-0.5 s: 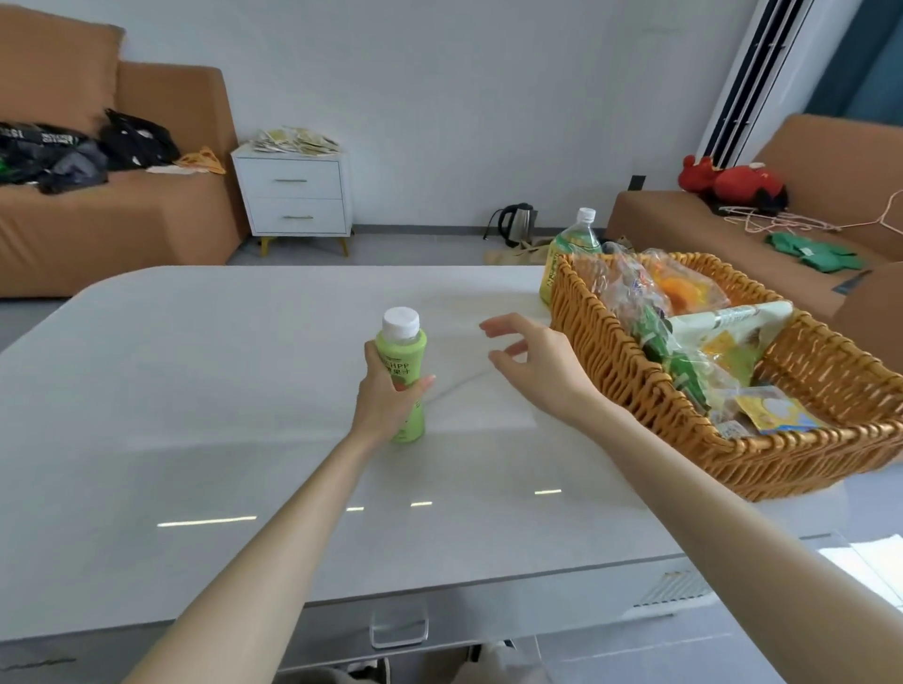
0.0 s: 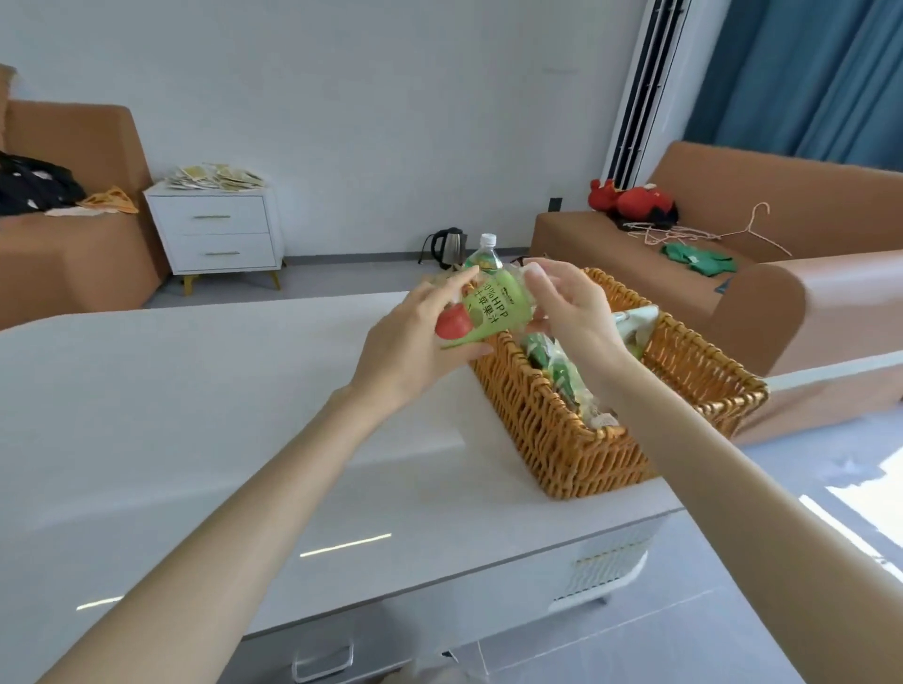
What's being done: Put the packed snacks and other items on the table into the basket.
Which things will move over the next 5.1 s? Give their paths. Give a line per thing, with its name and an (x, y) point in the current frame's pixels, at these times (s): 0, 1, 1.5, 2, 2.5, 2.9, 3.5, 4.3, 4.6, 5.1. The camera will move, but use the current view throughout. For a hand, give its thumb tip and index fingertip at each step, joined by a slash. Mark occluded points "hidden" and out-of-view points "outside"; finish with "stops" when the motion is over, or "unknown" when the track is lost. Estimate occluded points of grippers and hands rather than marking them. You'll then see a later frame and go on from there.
small green juice bottle: (487, 306) (607, 372) (614, 365) stops
tea bottle with green label: (484, 261) (484, 261) (484, 261) (484, 261) (484, 261) (484, 261) (484, 261) (524, 254) (524, 258) (527, 264)
left hand: (492, 346)/(475, 266) (592, 346)/(601, 346) (538, 341)/(545, 309) (438, 311)/(443, 279) (411, 239)/(417, 222) (407, 118)/(410, 120) (469, 211)/(461, 215) (525, 245)/(519, 247) (523, 247)/(516, 250) (505, 217)/(496, 213)
right hand: (530, 271)/(522, 272) (653, 370)/(627, 358) (643, 350)/(621, 327) (487, 310)/(473, 291) (481, 245)/(467, 236) (517, 138)/(501, 143) (501, 220)/(493, 214) (531, 234)/(529, 235) (531, 235)/(526, 235) (585, 220)/(576, 216)

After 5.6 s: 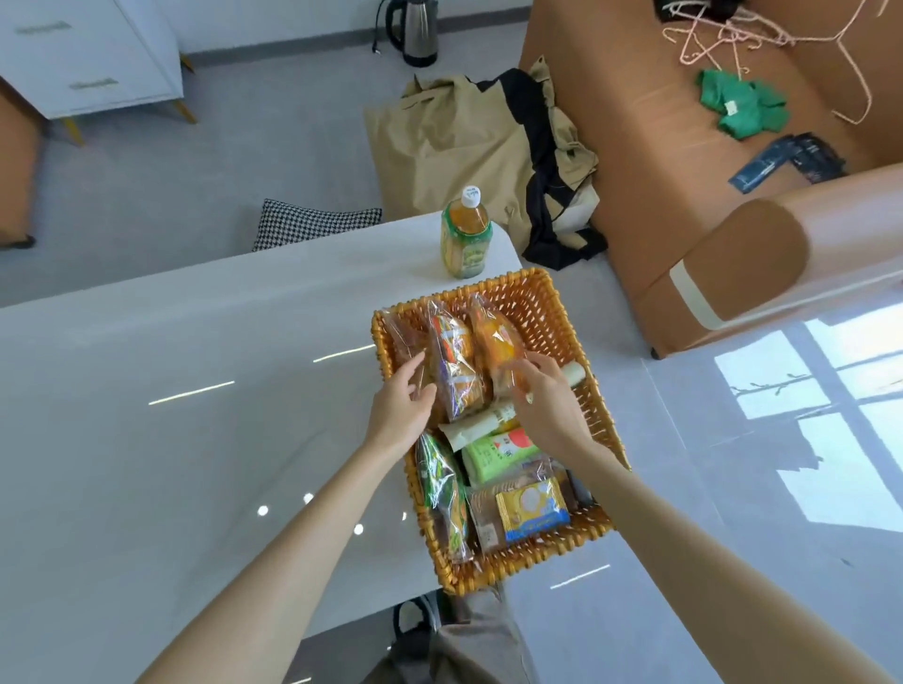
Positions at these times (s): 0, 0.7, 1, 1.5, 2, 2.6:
orange bun in clear wrapper: (498, 343) (536, 323) (531, 317) (532, 336) stops
bread in colorful printed wrapper: (454, 361) (499, 330) (497, 344) (472, 343) (484, 352) (484, 352)
brown bread in clear wrapper: (408, 346) (408, 346) (411, 343) (434, 365) stops
left hand: (432, 381)/(421, 345) (512, 353)/(500, 321) (457, 345)/(444, 312) (418, 361)/(416, 341) (464, 432)/(405, 390) (453, 458)/(407, 404)
right hand: (515, 380)/(501, 360) (545, 353)/(533, 319) (518, 342)/(519, 321) (484, 366)/(493, 319) (513, 422)/(513, 391) (523, 458)/(512, 440)

